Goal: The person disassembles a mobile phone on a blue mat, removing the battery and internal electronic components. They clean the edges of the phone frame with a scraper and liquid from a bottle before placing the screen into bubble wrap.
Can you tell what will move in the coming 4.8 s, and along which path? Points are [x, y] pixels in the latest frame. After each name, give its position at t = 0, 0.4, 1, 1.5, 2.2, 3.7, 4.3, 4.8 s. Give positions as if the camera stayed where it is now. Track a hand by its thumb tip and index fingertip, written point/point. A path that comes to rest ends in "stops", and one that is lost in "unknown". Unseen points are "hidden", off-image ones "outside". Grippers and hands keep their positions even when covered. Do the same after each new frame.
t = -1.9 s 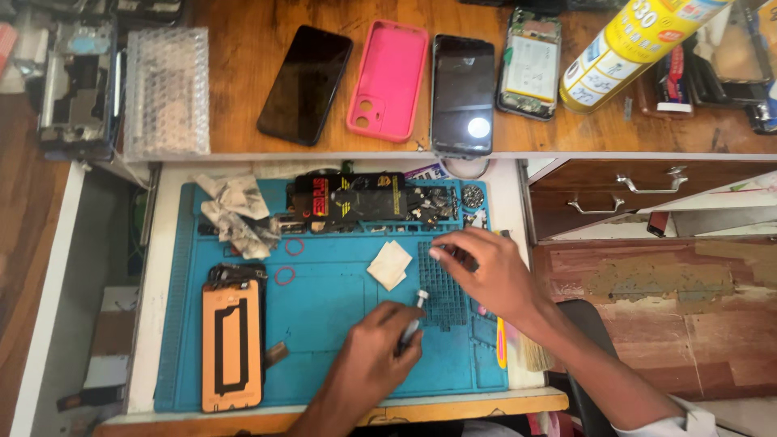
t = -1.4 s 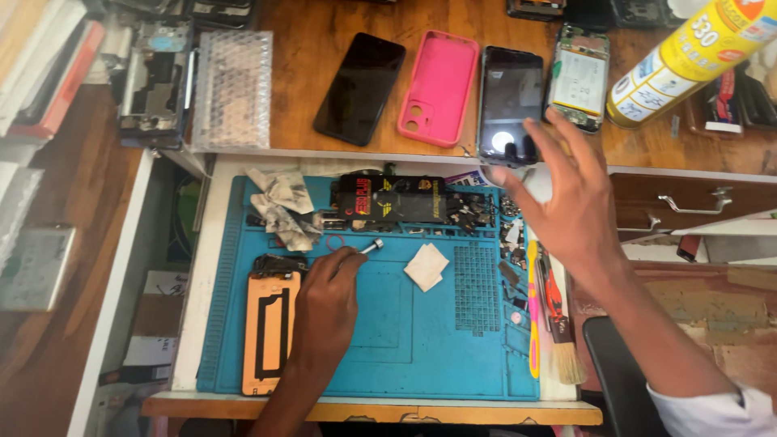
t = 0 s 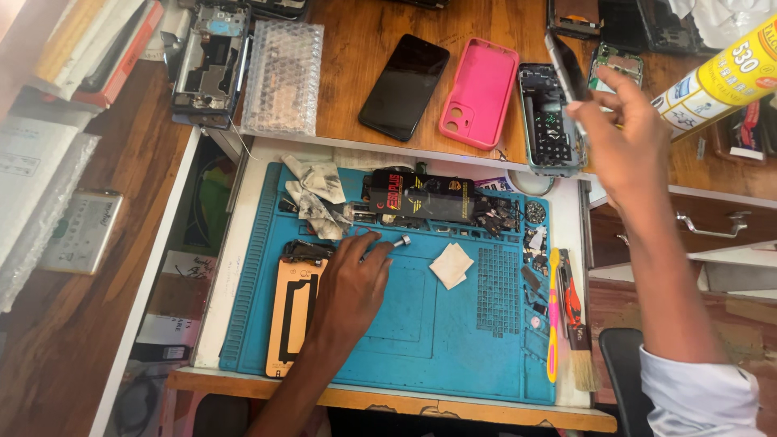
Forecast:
small silver screwdriver: [393, 245] [388, 252] [379, 263] stops
opened phone body with screen and battery: [568, 80] [487, 236] [434, 298] [457, 311] [473, 302] [433, 300] [433, 306] [455, 309]
teal-edged phone frame: [549, 119] [549, 119] [549, 119] [549, 119] [549, 119] [553, 128] [618, 93] [573, 124]
left hand: [386, 264]/[388, 246] [414, 275]/[414, 244] [431, 291]/[428, 262] [449, 305]/[446, 275] [471, 291]/[468, 272] [432, 277]/[434, 259] [445, 292]/[424, 255] [467, 306]/[440, 257]
right hand: [580, 106]/[600, 71] [528, 221]/[472, 218] [452, 316]/[431, 283] [481, 291]/[455, 292] [492, 280]/[471, 279] [575, 188]/[579, 172] [628, 175]/[636, 160] [565, 202]/[575, 193]

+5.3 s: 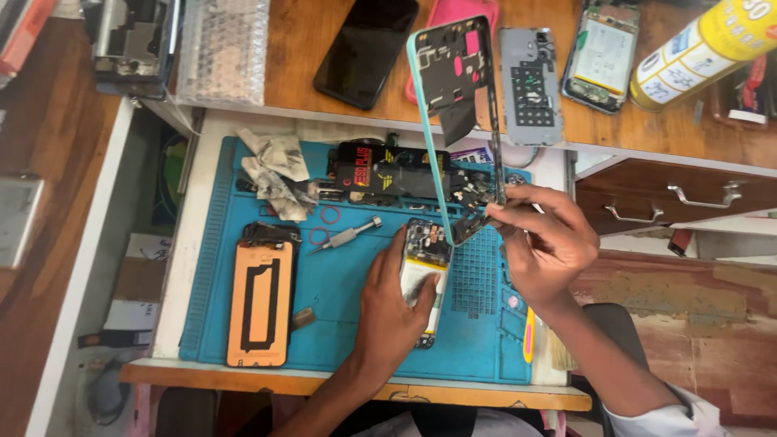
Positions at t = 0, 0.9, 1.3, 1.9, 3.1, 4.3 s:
opened phone body with screen and battery: [424, 282] [423, 292] [420, 292] [407, 278] stops
teal-edged phone frame: [456, 127] [444, 160] [449, 162] [340, 243] [328, 252] [306, 253]
yellow and pink toothbrush: [529, 330] [529, 330] [529, 330] [529, 330] [543, 278] hidden
left hand: [432, 275]/[404, 225] [415, 272]/[405, 228] [408, 273]/[411, 232] [321, 241]/[342, 175] [308, 227]/[315, 164] [299, 227]/[297, 161]
right hand: [506, 214]/[499, 205] [483, 238]/[485, 229] [488, 238]/[489, 230] [434, 287]/[417, 286] [538, 235]/[540, 236] [371, 297]/[343, 266]

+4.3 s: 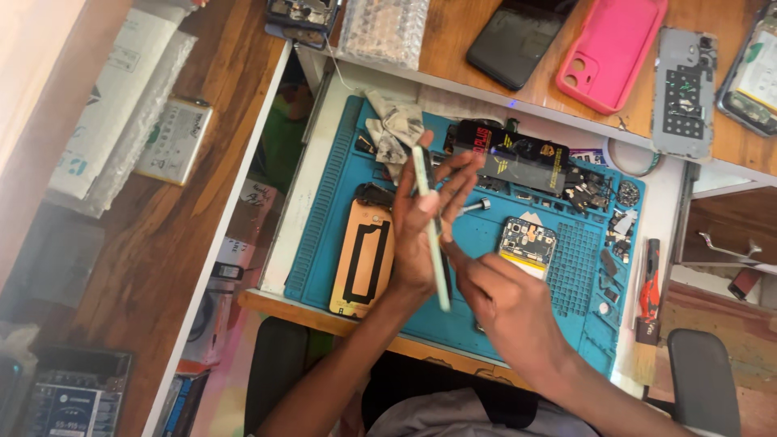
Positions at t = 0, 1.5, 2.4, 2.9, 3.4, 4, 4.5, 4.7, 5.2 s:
teal-edged phone frame: [431, 227] [457, 245] [448, 254] [436, 251] [447, 245] [436, 242] [430, 230] [434, 235] [403, 211]
yellow and pink toothbrush: hidden [487, 225] [463, 251] [450, 265] [489, 243] [476, 288] [475, 247] [474, 250] [466, 255]
left hand: [437, 200]/[432, 134] [464, 232]/[467, 150] [461, 234]/[464, 154] [444, 226]/[444, 154] [448, 224]/[457, 142] [439, 217]/[435, 137] [426, 203]/[434, 132] [428, 206]/[434, 132] [366, 176]/[404, 120]
right hand: [469, 282]/[450, 246] [490, 248]/[487, 214] [467, 252]/[466, 219] [457, 288]/[447, 259] [489, 252]/[492, 224] [468, 285]/[463, 266] [474, 260]/[477, 232] [472, 263]/[475, 235] [470, 271]/[468, 246]

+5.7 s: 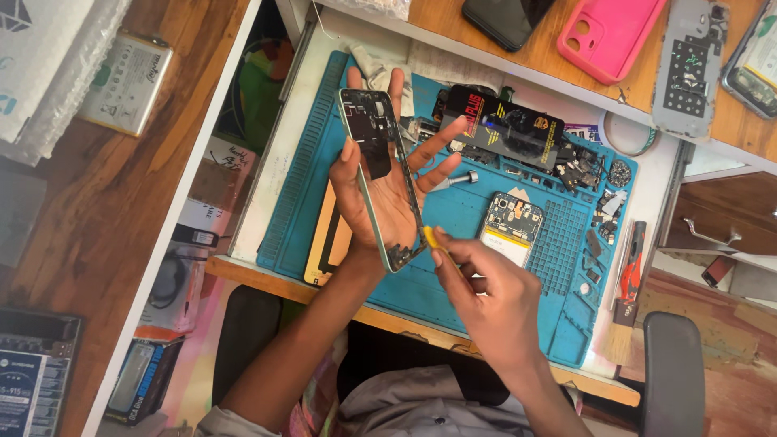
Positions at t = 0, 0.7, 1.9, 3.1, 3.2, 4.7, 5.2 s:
teal-edged phone frame: [382, 180] [395, 194] [413, 125] [439, 146] [429, 146] [473, 145] [483, 152]
yellow and pink toothbrush: [437, 243] [485, 286] [493, 198] [509, 258] [496, 257] [522, 256] [538, 244]
left hand: [350, 142]/[352, 72] [394, 168]/[398, 89] [409, 208]/[460, 108] [429, 216]/[489, 142] [428, 218]/[484, 141] [417, 152]/[525, 161] [423, 142]/[522, 162]
right hand: [437, 254]/[438, 236] [440, 249]/[432, 238] [503, 216]/[494, 171] [478, 242]/[470, 221] [474, 248]/[466, 225] [487, 258]/[469, 236] [482, 253]/[467, 246]

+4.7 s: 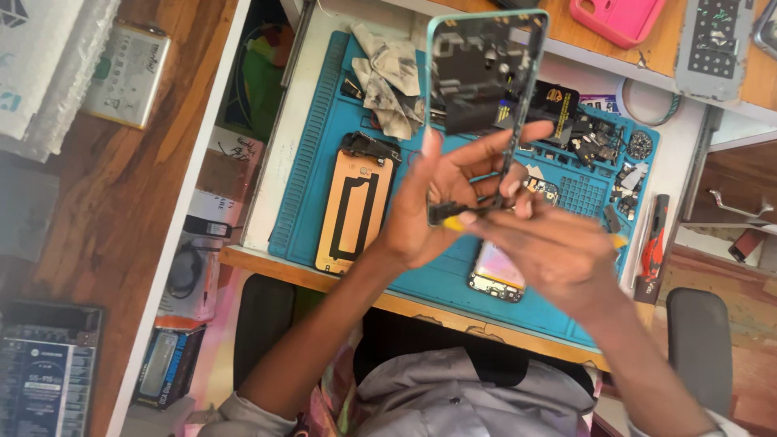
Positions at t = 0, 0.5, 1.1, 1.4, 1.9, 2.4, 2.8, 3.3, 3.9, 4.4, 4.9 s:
teal-edged phone frame: [481, 117] [492, 125] [485, 139] [491, 147] [457, 125] [454, 115] [438, 121] [423, 136] [407, 122] [427, 127] [439, 125]
yellow and pink toothbrush: [534, 232] [550, 218] [533, 223] [526, 225] [566, 218] [531, 217] [506, 232] [530, 225] [481, 238] outside [738, 75]
left hand: [421, 125]/[536, 132] [428, 116]/[533, 135] [438, 126]/[527, 136] [430, 125]/[518, 125] [397, 117]/[492, 115] [401, 146]/[489, 99] [396, 154]/[475, 103] [371, 127]/[452, 92] [366, 132]/[434, 86] [390, 128]/[453, 90] [389, 128]/[468, 97]
right hand: [498, 236]/[478, 213] [492, 230]/[476, 222] [482, 247]/[464, 222] [482, 240]/[465, 216] [516, 234]/[499, 214] [520, 219]/[518, 195] [494, 228]/[486, 204] [499, 225]/[509, 202] [460, 232]/[482, 228] [742, 68]/outside [726, 111]/[708, 107]

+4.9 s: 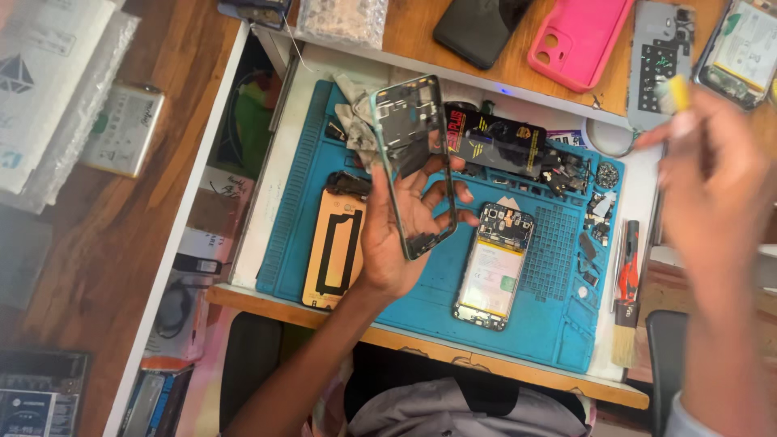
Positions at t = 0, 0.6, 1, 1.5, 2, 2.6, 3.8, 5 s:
teal-edged phone frame: [414, 165] [430, 172] [456, 187] [421, 171] [432, 178] [416, 183] [465, 204] [447, 209]
yellow and pink toothbrush: [684, 107] [504, 258] [528, 243] [652, 197] [649, 228] [646, 271] [558, 292] [556, 323]
clear ribbed plastic bottle: hidden hidden hidden hidden hidden [597, 232] [492, 310] [477, 322]
left hand: [367, 171]/[440, 138] [412, 178]/[458, 157] [434, 192]/[479, 165] [387, 165]/[450, 150] [448, 195]/[477, 159] [501, 260]/[478, 211] [520, 295]/[490, 230] [512, 294]/[479, 212]
right hand: [677, 139]/[662, 136] [472, 245]/[468, 218] [488, 217]/[486, 190] [619, 242]/[615, 222] [684, 218]/[705, 194] [562, 263]/[574, 217] [547, 251]/[526, 229] [531, 266]/[502, 245]

